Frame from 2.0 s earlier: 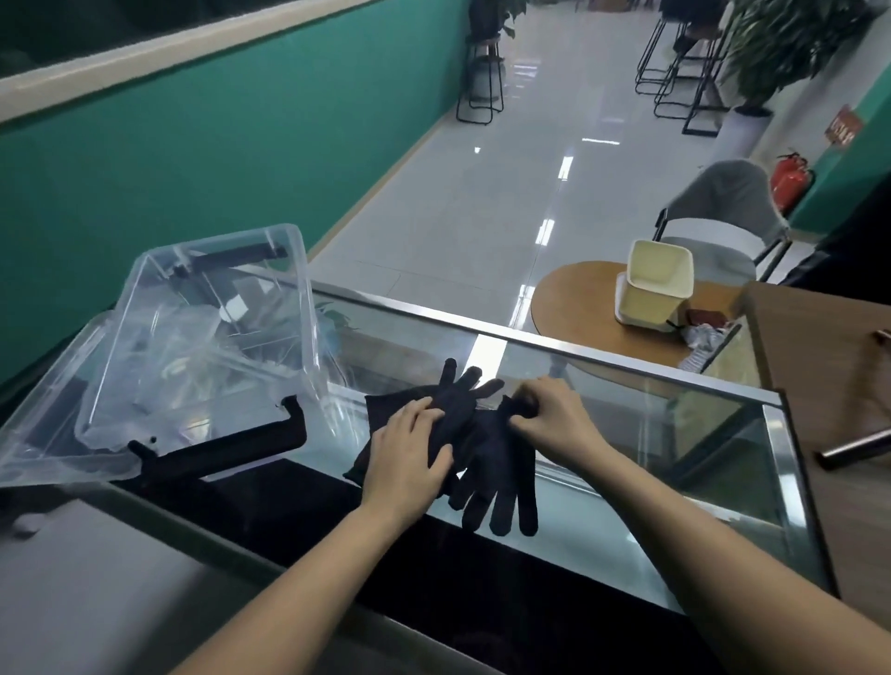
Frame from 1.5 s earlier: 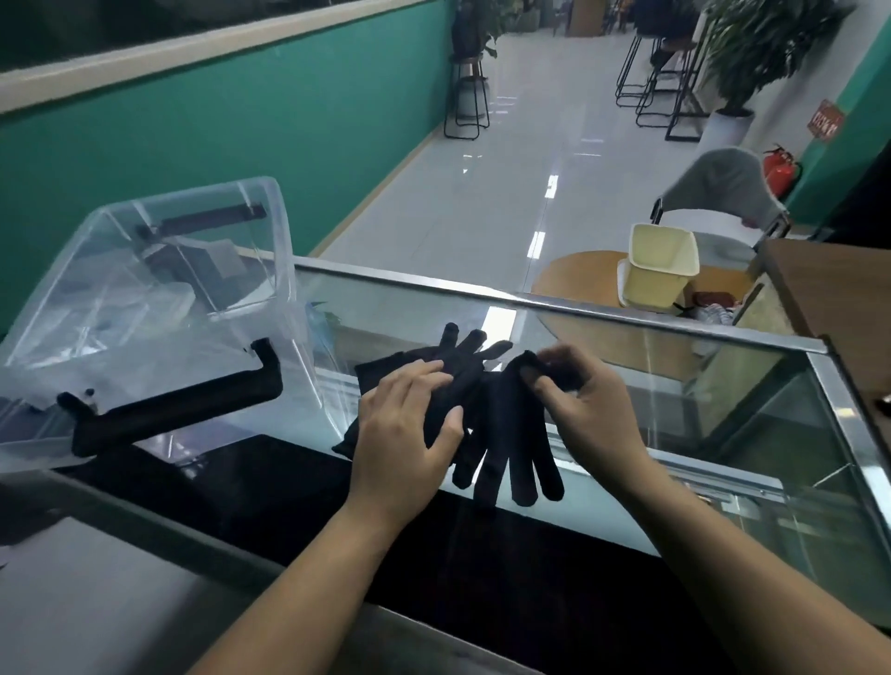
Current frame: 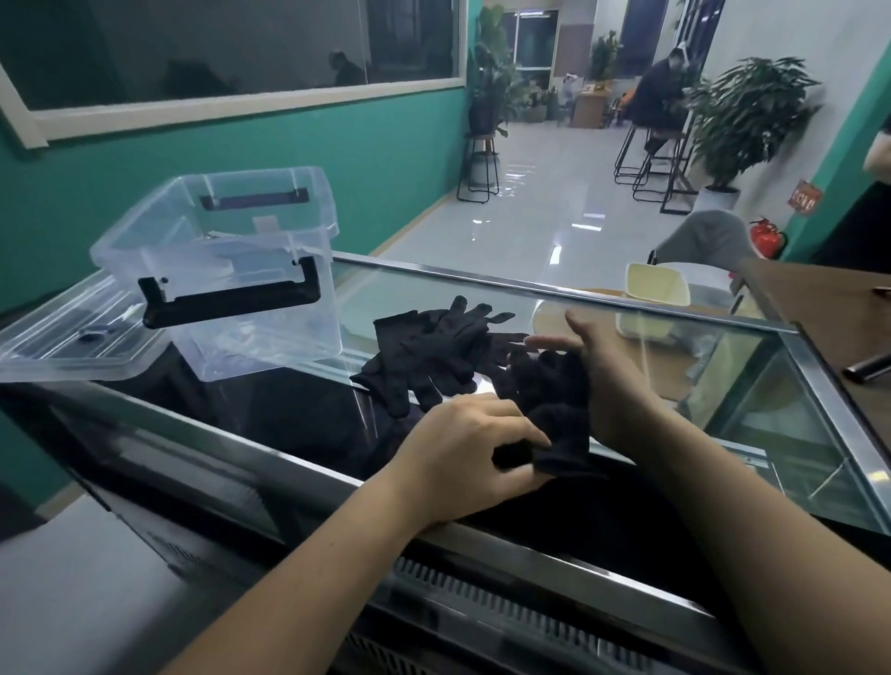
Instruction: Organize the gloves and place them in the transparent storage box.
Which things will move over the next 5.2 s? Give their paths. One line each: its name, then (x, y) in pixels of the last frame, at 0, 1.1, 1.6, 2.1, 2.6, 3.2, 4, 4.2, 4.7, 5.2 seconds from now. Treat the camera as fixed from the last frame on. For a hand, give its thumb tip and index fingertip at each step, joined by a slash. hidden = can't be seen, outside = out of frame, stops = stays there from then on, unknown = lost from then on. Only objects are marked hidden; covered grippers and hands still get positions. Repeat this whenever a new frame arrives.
black fabric glove: (550, 411) (556, 462) (556, 462) (556, 462) (556, 462) (556, 462) (556, 462) (556, 462) (556, 462) hidden
black fabric glove: (420, 353) (430, 359) (438, 343) (501, 293) (567, 345) (553, 411) (559, 423) (568, 431) (551, 446) (538, 445)
left hand: (549, 463)/(546, 438) (399, 330)/(389, 314) (429, 277)/(418, 268) (503, 223)/(499, 205) (598, 349)/(598, 333) (603, 482)/(605, 467) (570, 460)/(558, 430) (566, 456)/(560, 423) (494, 426)/(492, 389) (519, 463)/(511, 471)
right hand: (565, 308)/(527, 344) (547, 351)/(534, 362) (555, 331)/(534, 352) (571, 309)/(523, 367) (611, 289)/(524, 329) (585, 305)/(541, 354) (591, 306)/(532, 347) (594, 311)/(564, 328) (574, 415)/(578, 387) (546, 496)/(565, 477)

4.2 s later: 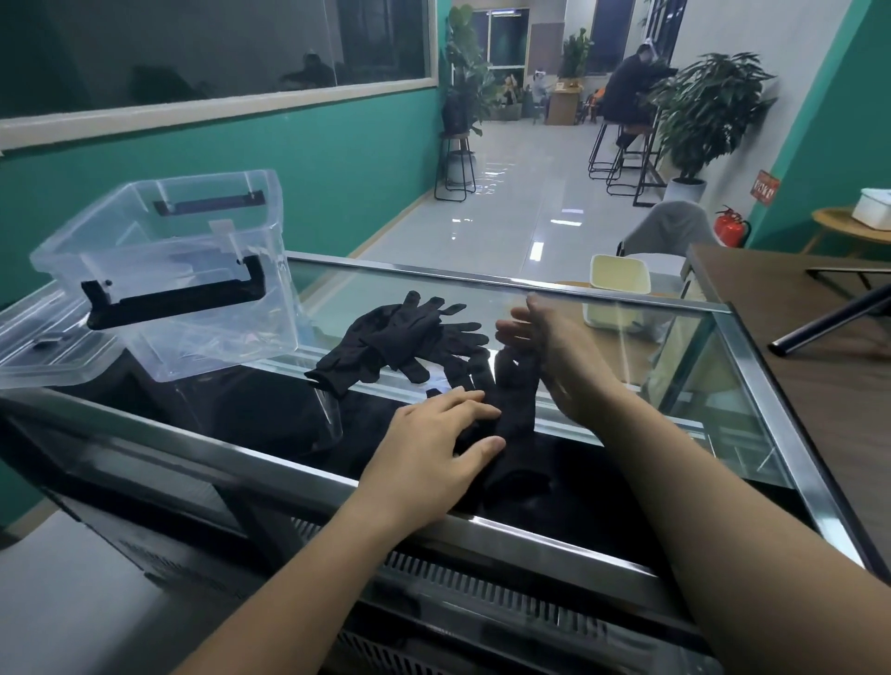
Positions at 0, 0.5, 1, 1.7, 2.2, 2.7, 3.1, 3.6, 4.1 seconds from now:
black fabric glove: (482, 436) (482, 436) hidden hidden hidden (487, 434) (478, 422) (474, 414) (478, 423)
black fabric glove: (505, 411) (490, 425) (474, 423) (467, 422) (476, 416) (480, 414) (476, 410) (474, 406) (477, 416)
left hand: (500, 432)/(497, 403) (437, 409)/(432, 374) (457, 441)/(448, 449) (464, 470)/(456, 473) (449, 457)/(447, 453) (475, 484)/(471, 465) (474, 447)/(464, 426) (460, 424)/(443, 423) (469, 450)/(467, 426)
right hand: (529, 297)/(506, 316) (510, 395)/(514, 369) (475, 468)/(494, 450) (481, 450)/(489, 449) (474, 466)/(482, 463) (487, 471)/(477, 454) (490, 430)/(490, 418) (500, 427)/(505, 417) (504, 452)/(491, 429)

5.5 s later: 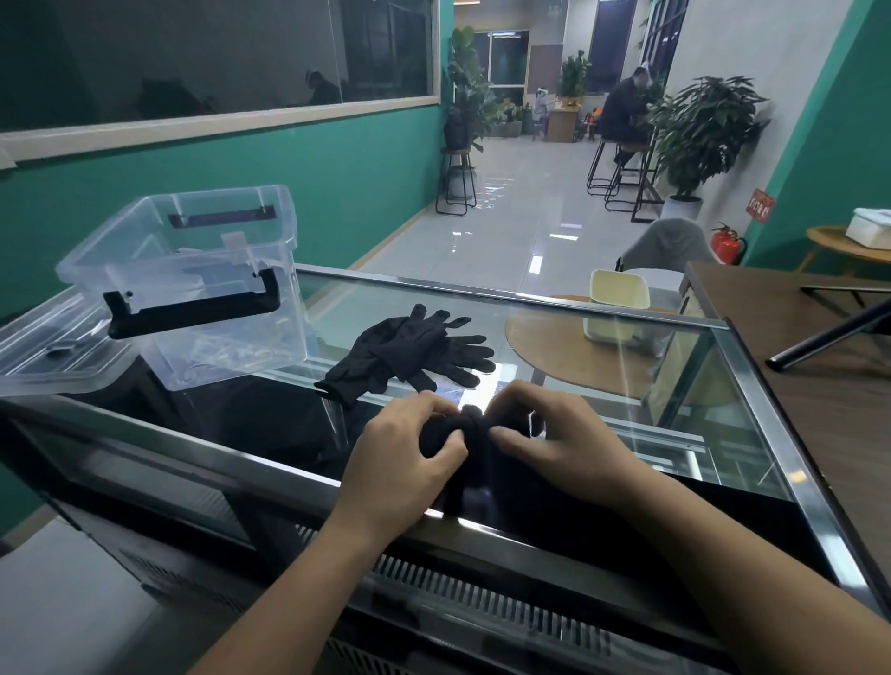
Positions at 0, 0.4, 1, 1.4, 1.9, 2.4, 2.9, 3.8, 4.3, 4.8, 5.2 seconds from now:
black fabric glove: (471, 436) (471, 433) (492, 433) (444, 393) (223, 201) (233, 342) stops
black fabric glove: (469, 431) (471, 429) (492, 429) (441, 387) (218, 193) (233, 339) stops
black fabric glove: (414, 344) (414, 344) (414, 344) (414, 344) (414, 344) (414, 344) (414, 344) (414, 341) (409, 343) (422, 380) (443, 406)
left hand: (457, 433)/(458, 416) (442, 422)/(448, 414) (473, 444)/(486, 404) (403, 402)/(421, 361) (182, 200)/(196, 163) (189, 225)/(191, 210) (321, 297)/(335, 282) (391, 365)/(398, 355) (389, 343)/(389, 343) (435, 416)/(438, 412) (448, 430)/(449, 434)
right hand: (497, 434)/(492, 421) (494, 418)/(506, 412) (510, 405)/(506, 417) (490, 402)/(491, 417) (391, 385)/(393, 399) (401, 385)/(402, 396) (421, 372)/(417, 384) (425, 371)/(422, 382) (427, 349)/(425, 364) (438, 343)/(446, 328) (454, 372)/(457, 339)

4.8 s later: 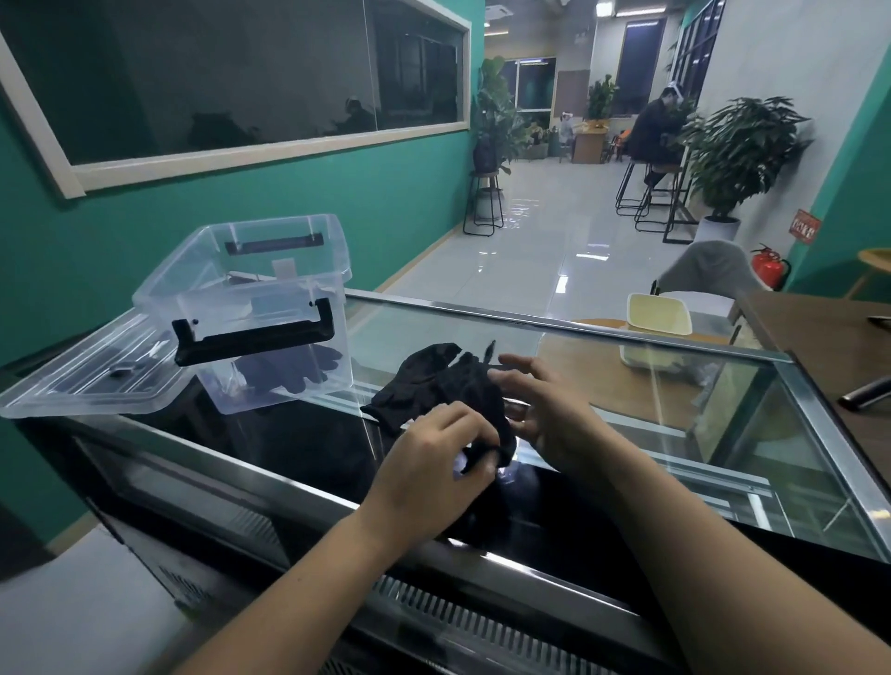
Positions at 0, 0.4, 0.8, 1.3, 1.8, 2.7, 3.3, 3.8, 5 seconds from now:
black fabric glove: (477, 415) (502, 445) (512, 473) (518, 499) stops
black fabric glove: (443, 379) (443, 379) (443, 379) (443, 379) (483, 387) (470, 360) (499, 353) (541, 459) (474, 369)
left hand: (489, 452)/(492, 448) (505, 468)/(505, 472) (502, 477)/(503, 446) (471, 437)/(478, 437) (443, 385)/(448, 366) (452, 313)/(451, 314) (474, 312)/(491, 283) (497, 444)/(515, 431) (460, 337)/(470, 296)
right hand: (489, 375)/(495, 359) (505, 405)/(507, 371) (553, 415)/(548, 395) (510, 448)/(503, 442) (521, 437)/(513, 437) (523, 410)/(519, 411) (543, 366)/(490, 414) (570, 344)/(481, 405) (571, 347)/(509, 384)

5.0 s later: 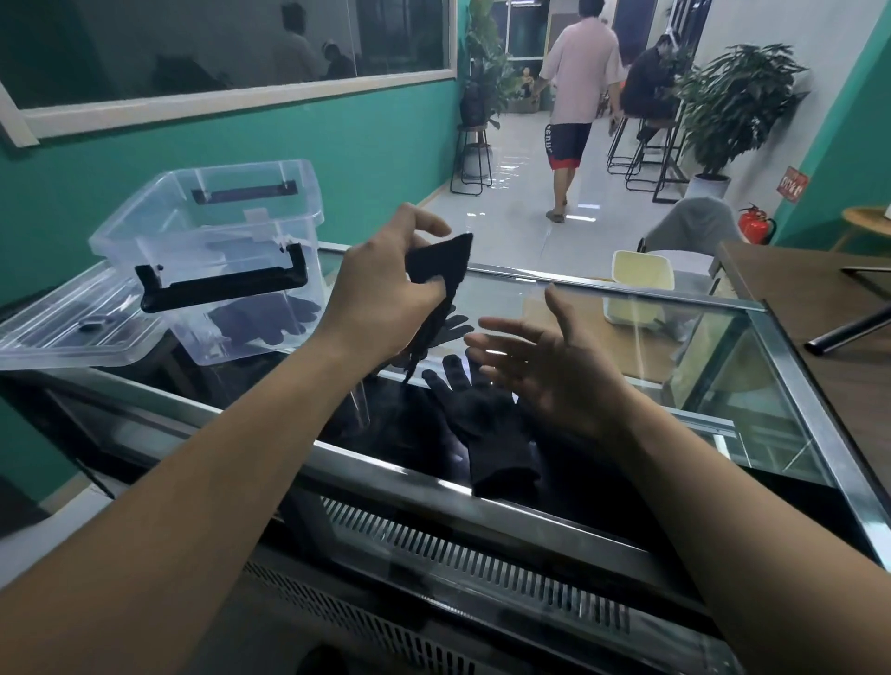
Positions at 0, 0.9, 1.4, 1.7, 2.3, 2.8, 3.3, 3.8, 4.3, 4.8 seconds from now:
black fabric glove: (490, 427) (490, 427) hidden hidden hidden hidden hidden (491, 418) (493, 411) (493, 408)
black fabric glove: (434, 290) (490, 389) (490, 406) (492, 404) (495, 404) (491, 390) (496, 394) (487, 387) (491, 393) (490, 396)
left hand: (435, 279)/(444, 236) (477, 437)/(496, 422) (474, 454)/(499, 439) (493, 456)/(505, 444) (513, 445)/(507, 432) (509, 419)/(509, 412) (507, 458)/(507, 432) (483, 403)/(482, 398) (482, 406)/(477, 403) (491, 429)/(487, 407)
right hand: (547, 291)/(486, 330) (532, 295)/(493, 339) (538, 299)/(476, 349) (535, 297)/(476, 342) (547, 296)/(516, 312) (527, 349)/(512, 336) (529, 353)/(511, 337) (500, 421)/(491, 389) (509, 398)/(515, 397) (510, 429)/(496, 406)

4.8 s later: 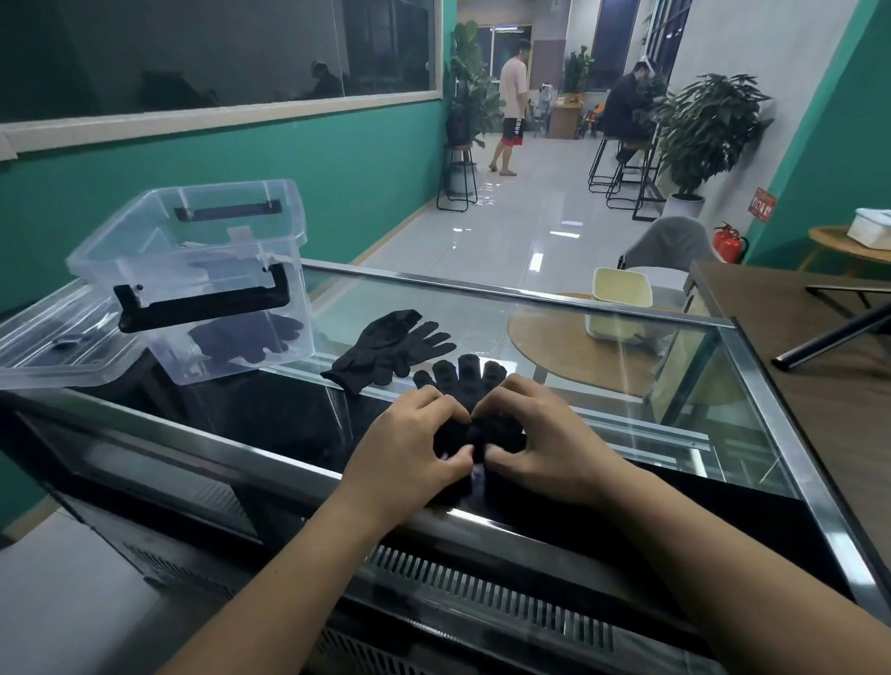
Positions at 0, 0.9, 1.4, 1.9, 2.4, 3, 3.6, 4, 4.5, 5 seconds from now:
black fabric glove: (472, 426) (468, 427) (468, 423) (469, 432) (474, 426) (253, 208) (234, 339) stops
black fabric glove: (471, 413) (468, 420) (468, 418) (469, 428) (474, 422) (253, 202) (234, 335) stops
left hand: (471, 447)/(467, 425) (446, 415)/(448, 413) (455, 423)/(452, 408) (439, 417)/(454, 411) (437, 429)/(455, 400) (224, 204)/(239, 171) (238, 217)/(242, 202) (362, 323)/(373, 312) (380, 317)/(367, 306) (372, 334)/(375, 314)
right hand: (489, 446)/(476, 424) (500, 420)/(487, 417) (487, 419)/(486, 411) (494, 418)/(495, 419) (501, 400)/(499, 412) stops

